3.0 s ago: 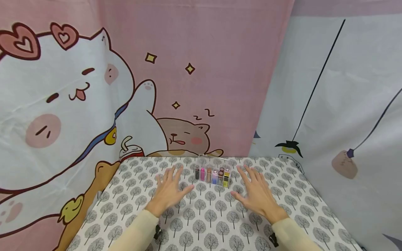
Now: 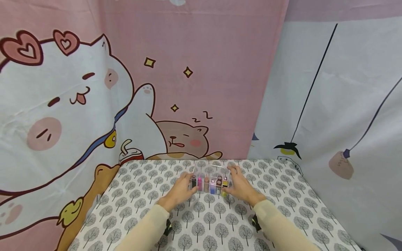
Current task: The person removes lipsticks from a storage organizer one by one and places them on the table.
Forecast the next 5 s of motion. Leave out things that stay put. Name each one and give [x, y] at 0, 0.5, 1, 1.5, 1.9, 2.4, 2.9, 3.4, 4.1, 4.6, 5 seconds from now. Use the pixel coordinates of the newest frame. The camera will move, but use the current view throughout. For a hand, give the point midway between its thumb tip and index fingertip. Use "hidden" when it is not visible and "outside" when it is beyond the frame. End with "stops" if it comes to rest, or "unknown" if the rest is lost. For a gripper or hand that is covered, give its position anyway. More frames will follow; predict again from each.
clear plastic lipstick organizer: [210, 181] [210, 187] [210, 192] [210, 196] [209, 200] [208, 202] stops
reddish-brown lipstick: [220, 179] [220, 184] [220, 188] [220, 191] [220, 195] [219, 197] stops
pink and blue gradient lipstick: [225, 180] [226, 185] [226, 189] [226, 192] [226, 195] [225, 198] stops
black lipstick: [194, 183] [193, 190] [192, 197] [192, 201] [191, 206] [190, 207] [190, 207] [192, 211] stops
left hand: [200, 181] [198, 189] [196, 195] [197, 198] [197, 202] [197, 203] [198, 203] [202, 194] [223, 193] [227, 196] [227, 198]
right hand: [230, 178] [230, 183] [229, 186] [229, 189] [228, 193] stops

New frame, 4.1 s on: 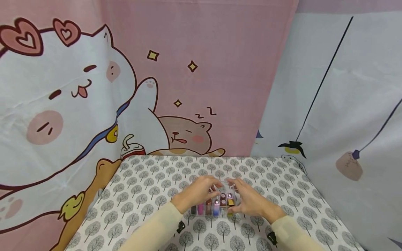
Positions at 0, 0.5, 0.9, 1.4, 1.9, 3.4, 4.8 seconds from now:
reddish-brown lipstick: [223, 197] [223, 197] [224, 197] [223, 197] [223, 194] [207, 180] [181, 179]
left hand: [226, 192] [229, 194] [230, 196] [230, 196] [230, 194] [211, 176] [185, 177]

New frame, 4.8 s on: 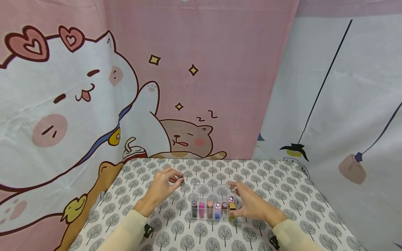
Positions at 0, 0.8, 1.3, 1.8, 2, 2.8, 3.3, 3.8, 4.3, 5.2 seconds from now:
reddish-brown lipstick: [182, 181] [180, 188] [182, 189] stops
left hand: [186, 179] [186, 187] [188, 191] [188, 190] [187, 189] [199, 184] [215, 189] [229, 195] [234, 197] [238, 199]

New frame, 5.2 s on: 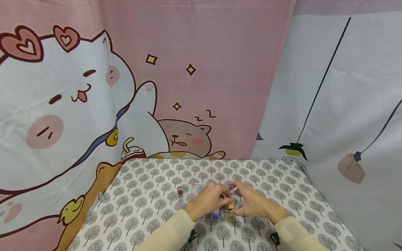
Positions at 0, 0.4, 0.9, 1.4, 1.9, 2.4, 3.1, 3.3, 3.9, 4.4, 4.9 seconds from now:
pink and blue gradient lipstick: [230, 200] [230, 200] [230, 198] [230, 198] [227, 197] [219, 193] [203, 189] [198, 186] [183, 183] [173, 184] [169, 188]
left hand: [237, 199] [237, 200] [237, 199] [237, 195] [234, 190] [226, 186] [207, 182] [203, 179] [187, 176] [177, 177] [172, 182]

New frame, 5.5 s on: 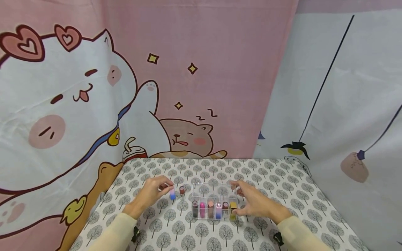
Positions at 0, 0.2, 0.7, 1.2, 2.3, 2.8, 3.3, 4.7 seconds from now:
left hand: [177, 188] [177, 188] [178, 189] [178, 189] [190, 188] [200, 199] [202, 204] [203, 206]

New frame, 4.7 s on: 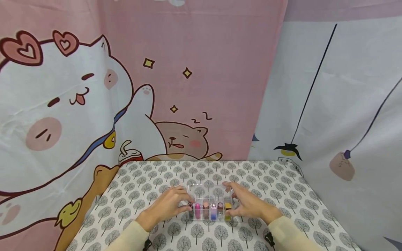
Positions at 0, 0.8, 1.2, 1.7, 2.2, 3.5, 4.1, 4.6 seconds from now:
black lipstick: [191, 209] [191, 207] [190, 204] [189, 200] [186, 196] [166, 197] [160, 194] [160, 195]
left hand: [198, 206] [197, 202] [195, 199] [193, 197] [190, 193] [170, 192] [165, 189] [165, 190]

